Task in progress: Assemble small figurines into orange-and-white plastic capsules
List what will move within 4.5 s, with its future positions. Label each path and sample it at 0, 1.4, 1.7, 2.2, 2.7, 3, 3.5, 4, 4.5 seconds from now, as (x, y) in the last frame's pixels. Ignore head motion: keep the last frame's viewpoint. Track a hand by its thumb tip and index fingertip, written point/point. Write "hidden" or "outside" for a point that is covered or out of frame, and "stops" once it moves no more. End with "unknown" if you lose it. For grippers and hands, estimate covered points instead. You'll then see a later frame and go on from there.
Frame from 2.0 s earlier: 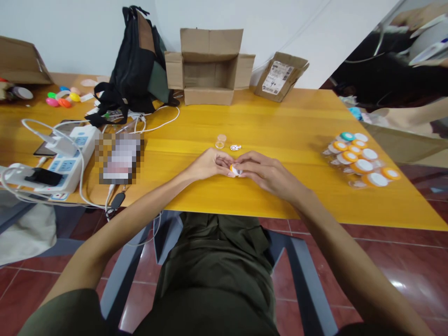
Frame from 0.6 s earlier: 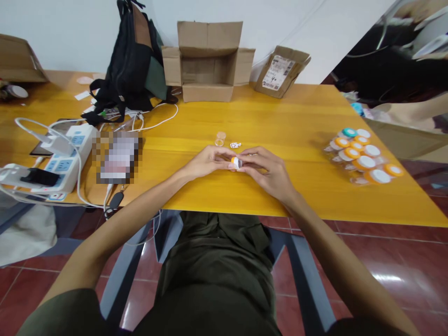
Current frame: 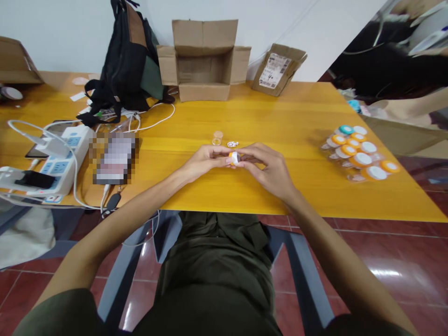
left hand: (237, 163)/(239, 157) (235, 169)/(238, 157) (234, 166)/(240, 154) (239, 172)/(239, 163) (237, 171)/(235, 163) (233, 170)/(230, 165) (218, 172)/(220, 155) (200, 150)/(203, 147) (205, 148)/(207, 150)
right hand: (236, 162)/(228, 155) (236, 163)/(226, 157) (235, 161)/(224, 153) (232, 163)/(225, 160) (231, 164)/(227, 163) (228, 166)/(224, 164) (223, 164)/(221, 163) (251, 154)/(250, 150) (232, 146)/(226, 148)

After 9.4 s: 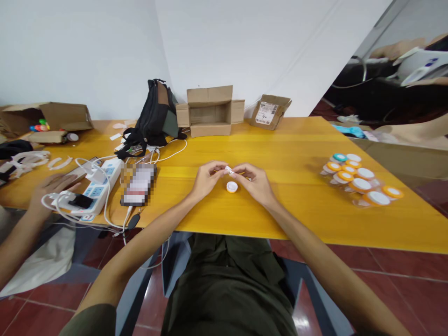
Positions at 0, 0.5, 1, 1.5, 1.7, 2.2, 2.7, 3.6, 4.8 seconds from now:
right hand: (229, 173)/(229, 175) (228, 175)/(232, 177) (227, 176)/(232, 178) (228, 176)/(232, 174) (228, 176)/(232, 174) (228, 175)/(232, 174) (226, 177)/(230, 174) (230, 174)/(229, 173) (246, 162)/(246, 169)

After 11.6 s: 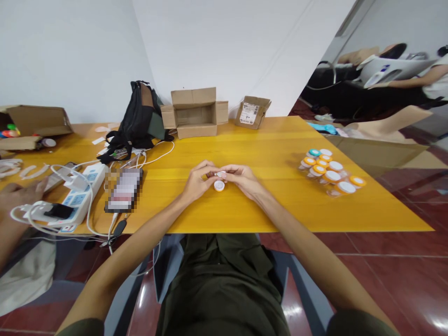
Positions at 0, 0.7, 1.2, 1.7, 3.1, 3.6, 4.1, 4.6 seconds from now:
orange-and-white capsule base: (219, 185) (219, 185) (219, 185) (219, 185) (220, 187) (220, 187) (220, 184) (218, 175)
white spotted figurine body: (221, 174) (220, 173) (221, 171) (221, 171) (219, 185) (219, 185) (219, 183) (214, 174)
left hand: (224, 177)/(223, 174) (225, 177)/(220, 174) (219, 173)/(218, 170) (219, 173)/(219, 174) (222, 192)/(224, 181) (222, 192)/(224, 182) (221, 190)/(222, 183) (222, 182)/(217, 172)
right hand: (218, 176)/(216, 173) (217, 176)/(218, 174) (219, 175)/(218, 169) (219, 173)/(219, 171) (218, 184)/(214, 187) (217, 185)/(216, 188) (221, 174)/(220, 181) (220, 179)/(216, 174)

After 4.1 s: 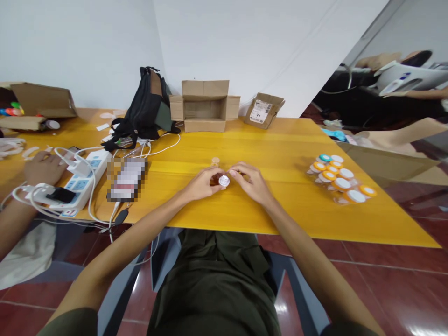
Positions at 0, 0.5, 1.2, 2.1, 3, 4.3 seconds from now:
orange-and-white capsule base: (224, 181) (224, 171) (226, 173) (227, 171) (226, 169) (229, 164)
white spotted figurine body: (223, 180) (219, 170) (218, 171) (218, 170) (218, 168) (223, 166)
left hand: (224, 187)/(226, 180) (226, 179)/(223, 168) (227, 179)/(226, 170) (227, 177)/(226, 168) (227, 175)/(225, 166) (225, 168)/(221, 168)
right hand: (227, 171)/(225, 178) (226, 176)/(221, 171) (227, 176)/(223, 174) (224, 177)/(223, 168) (226, 172)/(226, 167) (229, 166)/(229, 165)

